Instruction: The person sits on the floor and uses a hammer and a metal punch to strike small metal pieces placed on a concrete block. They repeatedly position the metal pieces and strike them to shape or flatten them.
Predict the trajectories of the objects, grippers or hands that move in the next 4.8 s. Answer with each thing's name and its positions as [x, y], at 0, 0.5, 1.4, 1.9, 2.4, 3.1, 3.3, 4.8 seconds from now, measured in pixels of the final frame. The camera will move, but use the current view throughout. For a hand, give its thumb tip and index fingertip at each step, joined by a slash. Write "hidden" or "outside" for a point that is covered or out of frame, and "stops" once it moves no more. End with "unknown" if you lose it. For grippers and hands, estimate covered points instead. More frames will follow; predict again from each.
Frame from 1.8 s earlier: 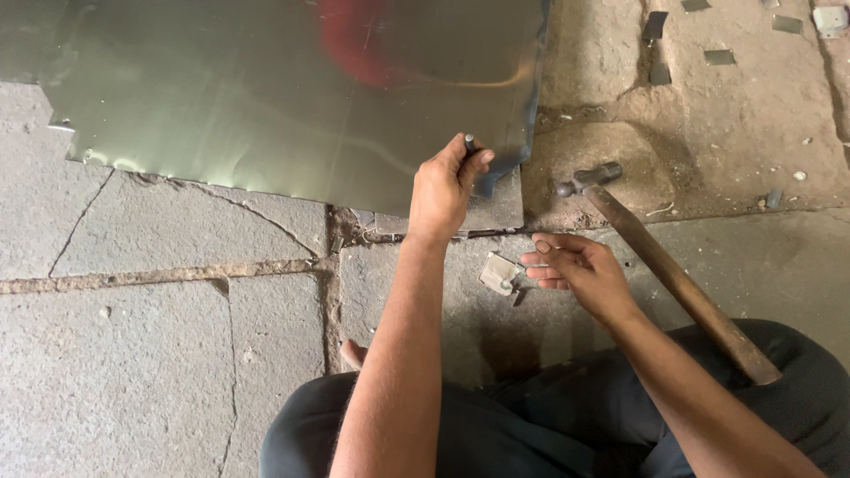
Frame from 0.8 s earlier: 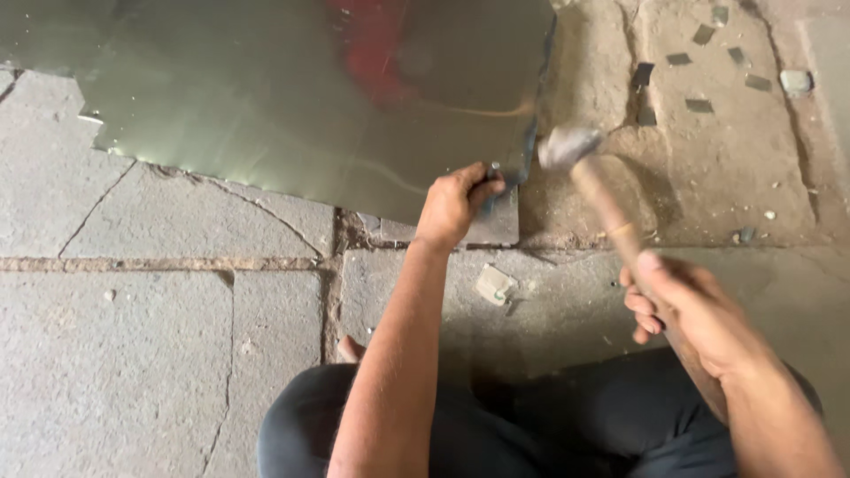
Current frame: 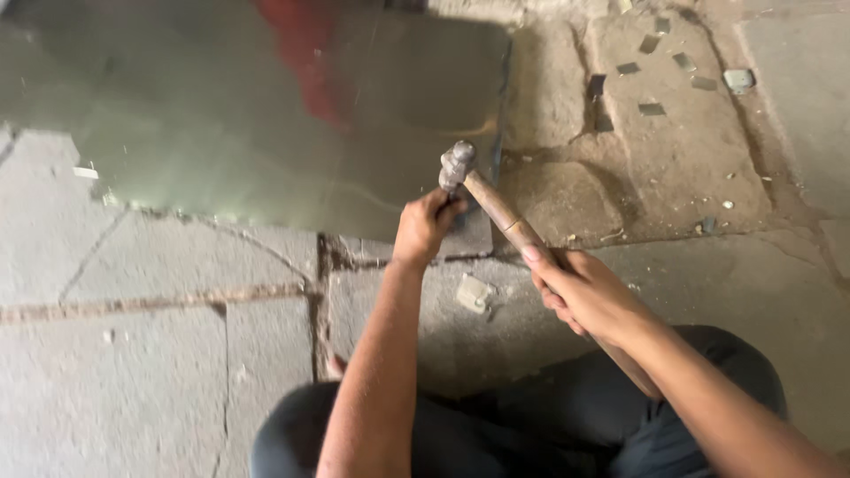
ball-peen hammer with wooden handle: [538, 258] [542, 253] [588, 254] [587, 247] [587, 247] [587, 247] [587, 247] [598, 243]
thin steel punch: [449, 198] [451, 201] [434, 189] [425, 167] [409, 191] [407, 187] [419, 170] [428, 182]
small metal nail: [489, 315] [489, 315] [489, 315] [487, 292] [456, 195] [456, 187] hidden [502, 311]
left hand: [464, 203]/[455, 201] [464, 207]/[453, 204] [440, 194]/[446, 192] [444, 168]/[444, 172] [434, 201]/[406, 208] [428, 193]/[399, 202] [434, 172]/[419, 175] [446, 186]/[445, 187]
right hand: [523, 255]/[545, 299] [538, 245]/[546, 287] [540, 246]/[555, 226] [477, 296]/[482, 289] [461, 192]/[462, 186] [462, 183]/[466, 180] [479, 272]/[486, 277] [568, 239]/[589, 246]

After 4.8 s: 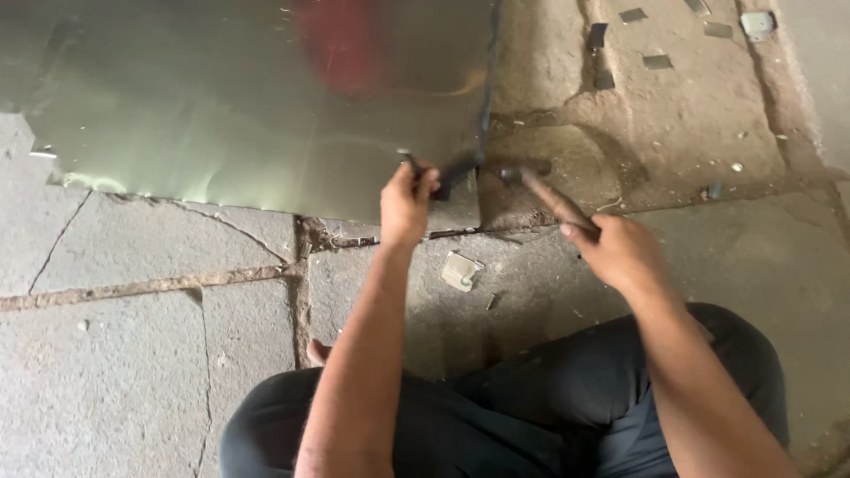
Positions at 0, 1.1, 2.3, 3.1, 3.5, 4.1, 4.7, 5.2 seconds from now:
thin steel punch: [413, 167] [381, 163] [381, 165] [361, 176] [363, 198] [316, 159] [301, 145] [366, 183]
large dark metal sheet: [259, 96] [249, 96] [229, 66] [236, 80] [248, 82] [255, 80] [177, 42] [177, 42]
small metal nail: [493, 301] [434, 171] hidden [465, 308] [469, 298] stops
left hand: [432, 171]/[431, 172] [406, 170]/[376, 179] [403, 171]/[380, 181] [385, 180]/[361, 194] [372, 198]/[360, 200] [321, 154]/[325, 168] [304, 129]/[316, 139] [386, 176]/[376, 195]
right hand: [561, 226]/[583, 232] [441, 171]/[435, 160] [442, 171]/[447, 171] [466, 297]/[488, 302] [452, 238]/[466, 236] [443, 135]/[452, 131] [476, 178]/[471, 175] [620, 251]/[625, 240]

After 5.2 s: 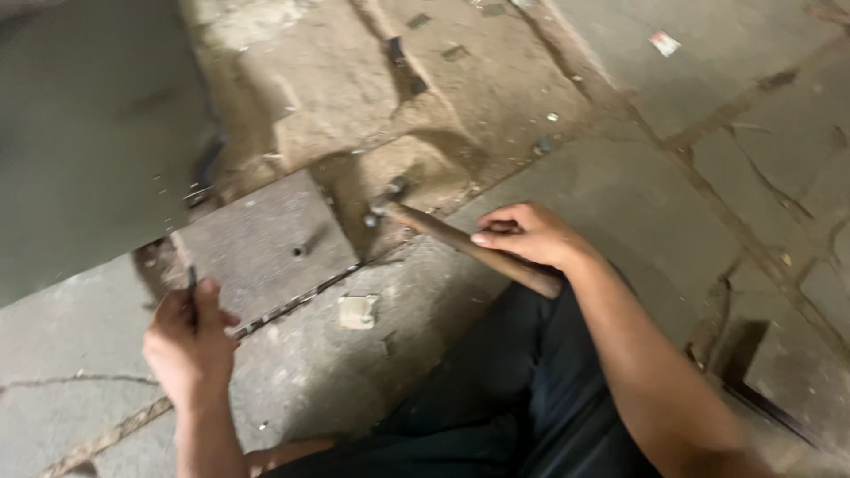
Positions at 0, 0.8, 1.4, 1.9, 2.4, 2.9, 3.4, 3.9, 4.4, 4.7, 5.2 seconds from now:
ball-peen hammer with wooden handle: [461, 240] [461, 240] [461, 240] [461, 240] [304, 271] [310, 301] [314, 275] [432, 260] [411, 260] [332, 267] [343, 279]
thin steel punch: [193, 299] [331, 367] [310, 361] [92, 290] outside outside [74, 300] [220, 280] [211, 290] [157, 297] [170, 304]
small bluish metal piece: [543, 145] [525, 139] [309, 226] [245, 268] [178, 312] [178, 312] [178, 312] [243, 282] [230, 276] [226, 278] [224, 284]
left hand: [211, 281]/[213, 302] [354, 351]/[335, 349] [322, 328]/[311, 344] [104, 287]/[97, 289] outside outside [81, 276]/[76, 285] [255, 285]/[220, 285] [222, 280]/[203, 274] [188, 278]/[178, 308] [206, 276]/[165, 288]
right hand: [480, 243]/[483, 228] [522, 139]/[535, 135] [328, 221]/[323, 215] [331, 255]/[335, 209] [277, 273]/[317, 284] [267, 318]/[308, 314] [274, 271]/[313, 288] [400, 238]/[420, 273] [373, 242]/[400, 277] [300, 269]/[343, 288] [296, 285]/[341, 297]

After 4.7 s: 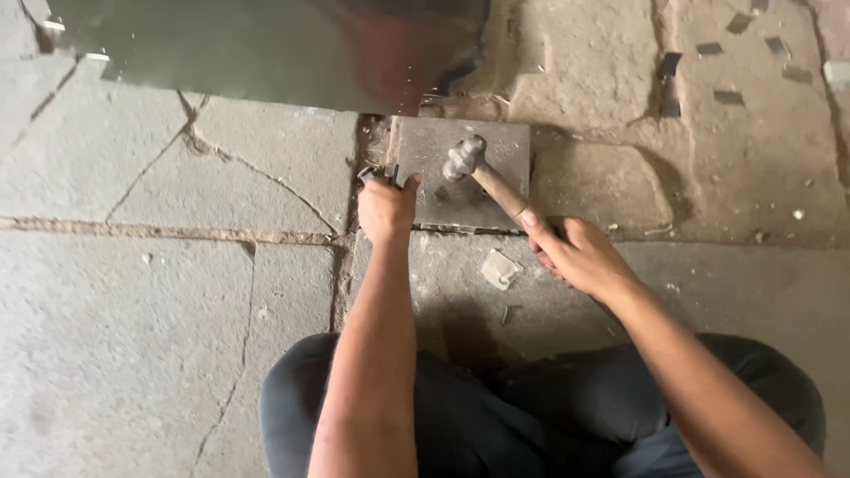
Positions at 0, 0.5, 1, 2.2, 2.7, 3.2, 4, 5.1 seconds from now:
ball-peen hammer with wooden handle: [542, 236] [527, 252] [522, 257] [636, 291] [636, 291] [636, 291] [636, 291] [650, 233]
thin steel punch: [392, 179] [395, 189] [397, 191] [447, 193] [441, 181] [496, 163] [485, 168] [485, 165]
small bluish metal piece: [441, 195] [437, 199] [431, 203] hidden [478, 199] [489, 203] [481, 201] hidden
left hand: [419, 178]/[396, 196] [432, 184]/[399, 176] [431, 179]/[399, 173] [478, 200]/[463, 197] [463, 175]/[456, 189] [512, 168]/[503, 163] [496, 176]/[489, 174] [504, 173]/[494, 171]
right hand: [532, 222]/[542, 258] [502, 232]/[520, 265] [493, 241]/[517, 268] [503, 244]/[496, 237] [488, 198]/[484, 205] [483, 202]/[481, 206] [479, 202]/[478, 204] [662, 251]/[629, 288]

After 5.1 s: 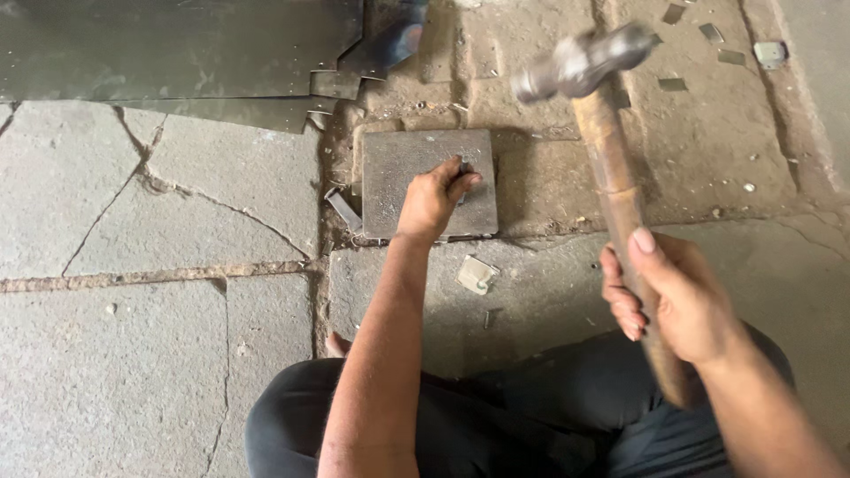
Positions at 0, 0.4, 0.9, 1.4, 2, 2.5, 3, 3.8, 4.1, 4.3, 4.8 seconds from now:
ball-peen hammer with wooden handle: [624, 219] [581, 220] [562, 221] [539, 238] [561, 232] [489, 248] [501, 239] [486, 257] [532, 240] [603, 229] [585, 244]
thin steel punch: [460, 170] [461, 178] [457, 173] [454, 175] [413, 134] [390, 167] [389, 164] [388, 171] [374, 174] [414, 205] [401, 199]
small bluish metal piece: hidden hidden hidden hidden [437, 151] [411, 180] [415, 177] [412, 188] [416, 195] [426, 201] [416, 205]
left hand: [478, 175]/[468, 175] [475, 180]/[467, 177] [473, 178]/[460, 175] [470, 184]/[457, 185] [433, 136]/[433, 137] [408, 160]/[402, 158] [401, 155]/[399, 164] [405, 167]/[397, 164] [380, 157]/[385, 180] [431, 209]/[419, 189] [412, 197]/[402, 198]
right hand: [639, 237]/[612, 275] [595, 231]/[582, 279] [570, 237]/[560, 279] [538, 234]/[548, 281] [565, 225]/[556, 274] [476, 234]/[490, 270] [497, 228]/[503, 268] [471, 244]/[484, 277] [532, 239]/[541, 268] [594, 229]/[608, 267] [563, 237]/[586, 248]

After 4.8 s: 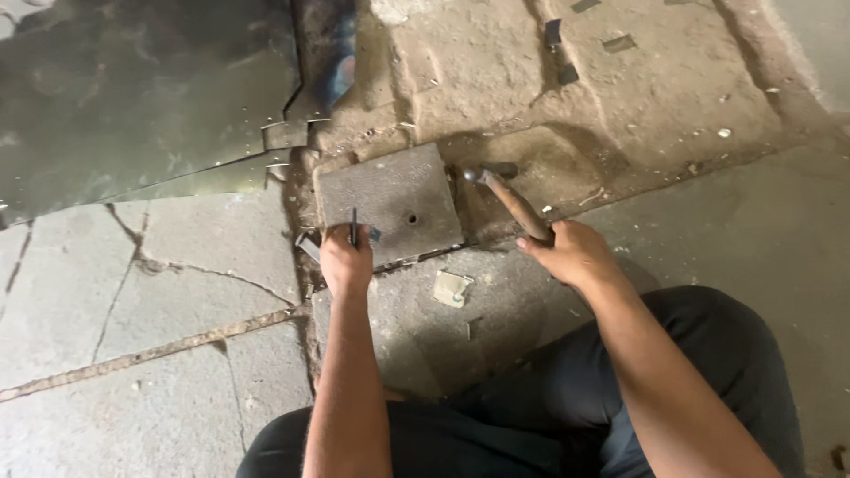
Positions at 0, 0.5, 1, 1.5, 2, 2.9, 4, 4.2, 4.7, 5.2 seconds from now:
ball-peen hammer with wooden handle: [552, 242] [484, 239] [423, 279] [430, 267] [432, 279] [565, 230] [594, 201] stops
thin steel punch: [353, 232] [223, 201] [203, 220] [220, 216] [226, 219] [340, 229] [214, 221] [105, 337] [84, 319] [67, 307]
small bluish metal piece: [373, 234] [364, 229] [364, 229] [364, 229] [364, 229] [370, 232] [264, 199] [129, 261] [55, 259] [55, 236]
left hand: [364, 228]/[356, 231] [243, 194]/[256, 207] [202, 200]/[235, 204] [225, 193]/[244, 203] [236, 204]/[247, 215] [354, 230]/[339, 231] [248, 200]/[226, 196] [83, 274]/[76, 271] outside/[37, 282] outside/[29, 265]
right hand: [519, 243]/[551, 248] [474, 255]/[484, 267] [401, 284]/[434, 297] [416, 266]/[441, 295] [411, 277]/[440, 296] [533, 245]/[567, 263] [495, 225]/[504, 210] [460, 224]/[464, 211] [296, 184]/[299, 175] [296, 165]/[295, 156]

